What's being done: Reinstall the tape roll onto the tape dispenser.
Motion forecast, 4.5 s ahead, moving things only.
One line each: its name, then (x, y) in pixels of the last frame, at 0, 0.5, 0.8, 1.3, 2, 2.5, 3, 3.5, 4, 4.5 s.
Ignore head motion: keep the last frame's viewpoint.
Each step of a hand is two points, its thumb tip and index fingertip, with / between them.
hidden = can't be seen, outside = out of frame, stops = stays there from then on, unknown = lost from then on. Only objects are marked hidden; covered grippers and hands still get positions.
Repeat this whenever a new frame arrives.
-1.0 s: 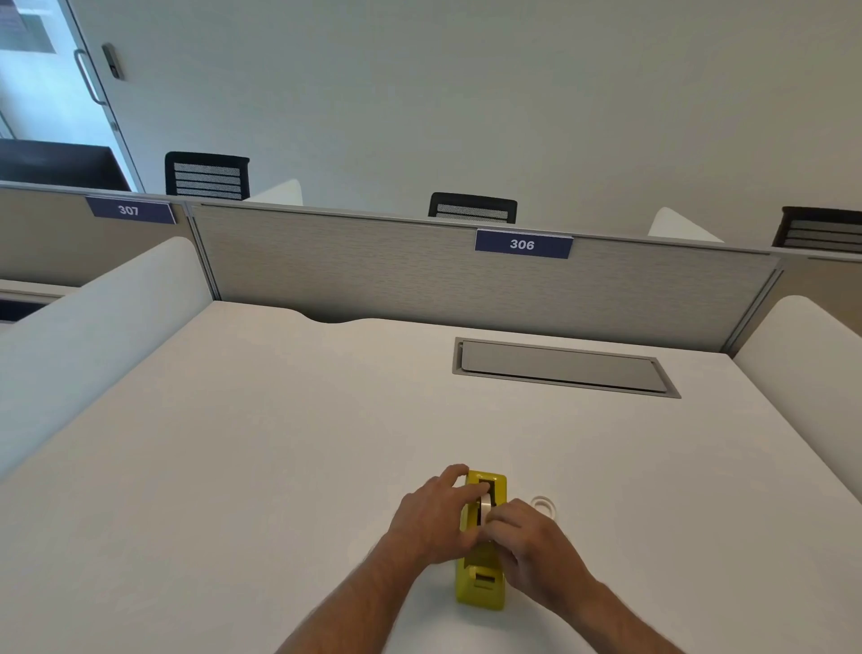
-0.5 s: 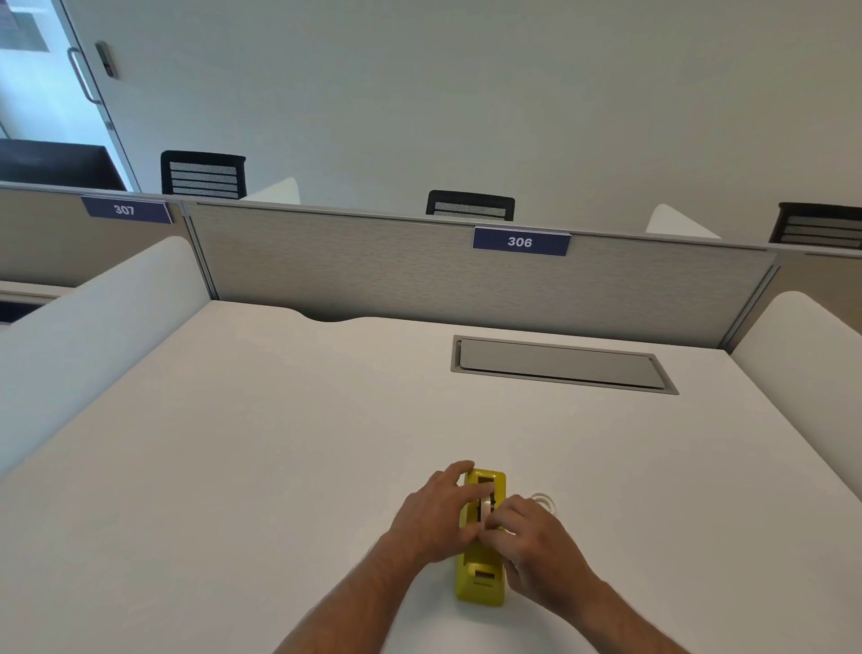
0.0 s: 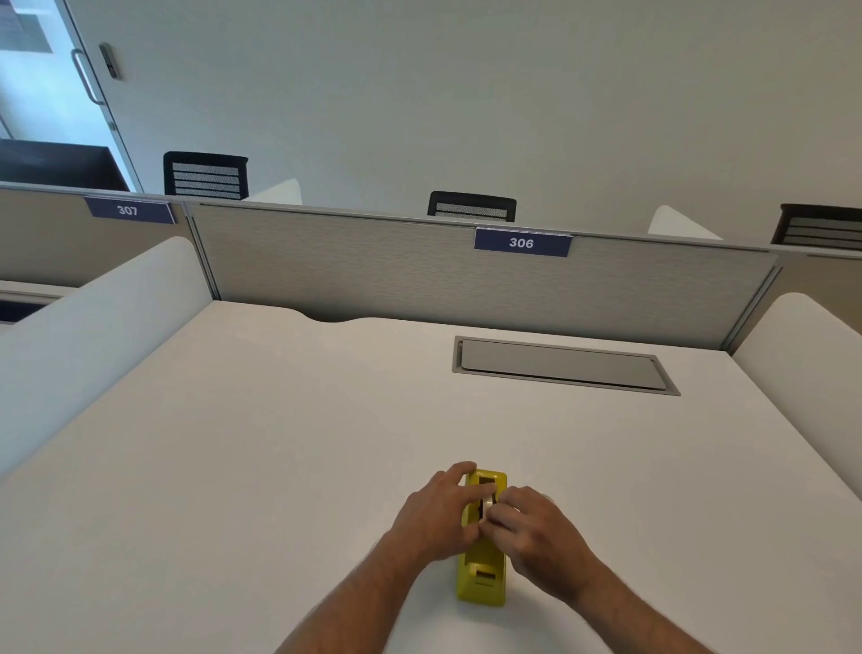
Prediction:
left hand: (486, 523)/(493, 480) (487, 526)/(492, 480) (486, 523)/(494, 478) (491, 527)/(492, 477) (485, 551)/(494, 477) (483, 550)/(480, 468) stops
right hand: (488, 522)/(486, 527) (489, 525)/(488, 528) (493, 515)/(493, 523) (501, 513)/(500, 522) (502, 557)/(500, 547) (485, 578)/(497, 567) (476, 560)/(483, 559) (489, 629)/(490, 604) (492, 614)/(498, 597) (484, 625)/(492, 598)

